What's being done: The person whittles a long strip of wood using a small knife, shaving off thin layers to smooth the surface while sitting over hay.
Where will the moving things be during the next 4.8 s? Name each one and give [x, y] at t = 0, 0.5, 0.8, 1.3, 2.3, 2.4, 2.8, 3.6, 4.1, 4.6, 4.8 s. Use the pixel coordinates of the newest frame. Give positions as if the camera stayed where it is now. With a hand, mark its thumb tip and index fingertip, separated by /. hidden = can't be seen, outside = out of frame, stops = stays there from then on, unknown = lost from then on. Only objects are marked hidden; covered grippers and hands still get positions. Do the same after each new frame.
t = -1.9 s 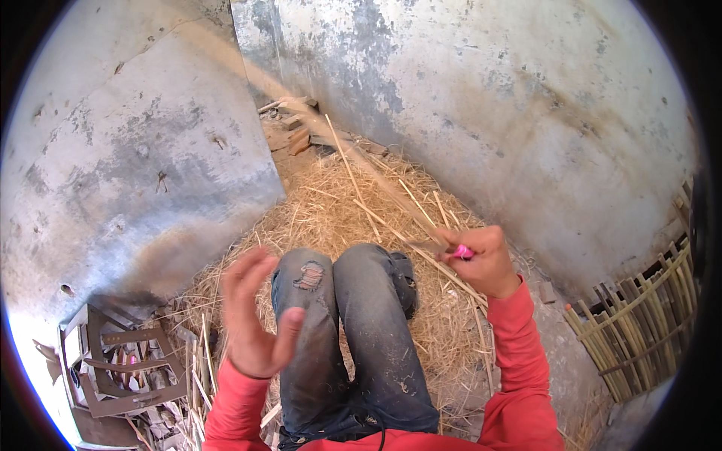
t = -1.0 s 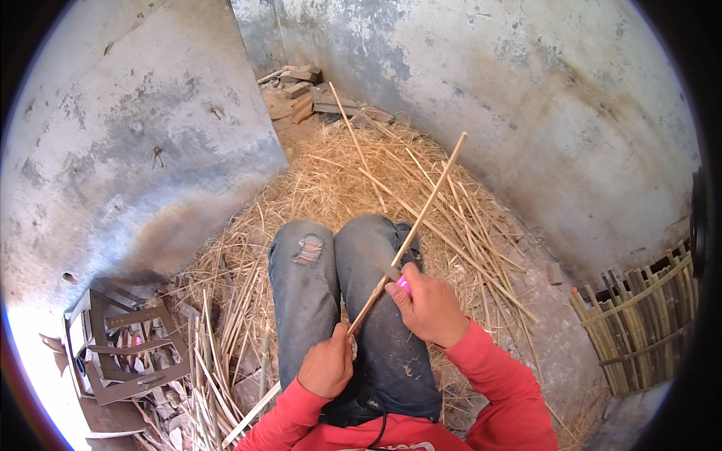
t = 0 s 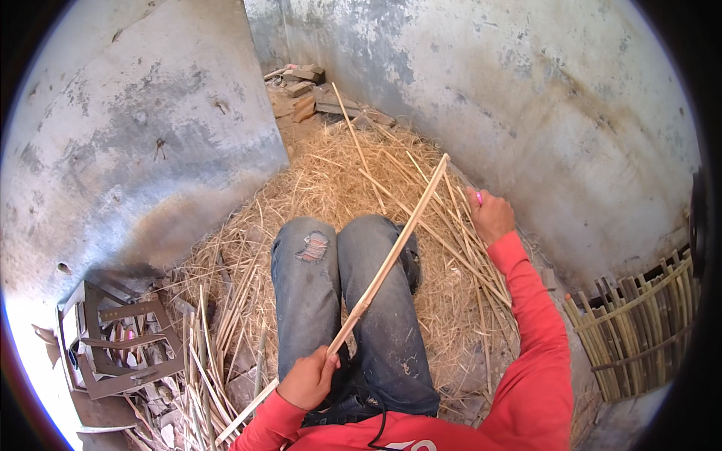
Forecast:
long bamboo strip: [361, 307] [358, 308] [351, 325] [371, 304] [379, 285] [381, 282] [375, 289] [373, 288] [368, 308] [365, 317] [363, 321]
small knife with pink handle: [474, 192] [405, 257] [445, 191] [380, 292] [407, 256] [407, 256] [389, 279] [398, 250] [451, 185] [447, 195] [447, 181]
left hand: [334, 356]/[336, 363] [330, 361]/[329, 369] [320, 377]/[321, 388] [345, 347]/[348, 367] [360, 327]/[358, 347] [360, 327]/[357, 348] [358, 328]/[354, 349] [355, 330]/[353, 349] [347, 353]/[345, 371] [339, 365]/[337, 379] [341, 366]/[339, 382]
right hand: [468, 190]/[478, 205] [395, 263]/[417, 272] [444, 192]/[457, 207] [380, 299]/[406, 304] [404, 259]/[425, 273] [403, 262]/[423, 274] [387, 283]/[409, 291] [394, 254]/[416, 261] [446, 183]/[459, 201] [439, 192]/[451, 211] [443, 181]/[457, 191]

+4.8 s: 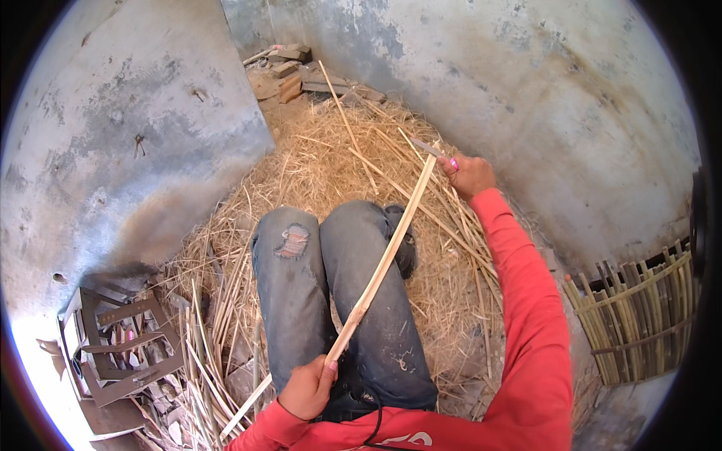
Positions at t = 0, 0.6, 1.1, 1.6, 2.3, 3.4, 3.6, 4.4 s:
long bamboo strip: [357, 315] [360, 304] [357, 307] [358, 308] [360, 307] [372, 289] [376, 285] [367, 287]
small knife with pink handle: [444, 159] [458, 149] [466, 129] [493, 118] [473, 163] [408, 239] [416, 231] [428, 216]
left hand: [334, 364]/[333, 379] [334, 351]/[334, 367] [327, 358]/[327, 368] [327, 360]/[326, 364] [325, 358]/[323, 347] [340, 335]/[335, 334] [345, 332]/[340, 332] [288, 385]/[286, 383]
right hand: [440, 159]/[455, 170] [449, 147]/[466, 160] [448, 138]/[453, 145] [476, 123]/[484, 130] [469, 153]/[472, 176] [415, 239]/[420, 255] [422, 231]/[421, 247] [436, 218]/[432, 239]

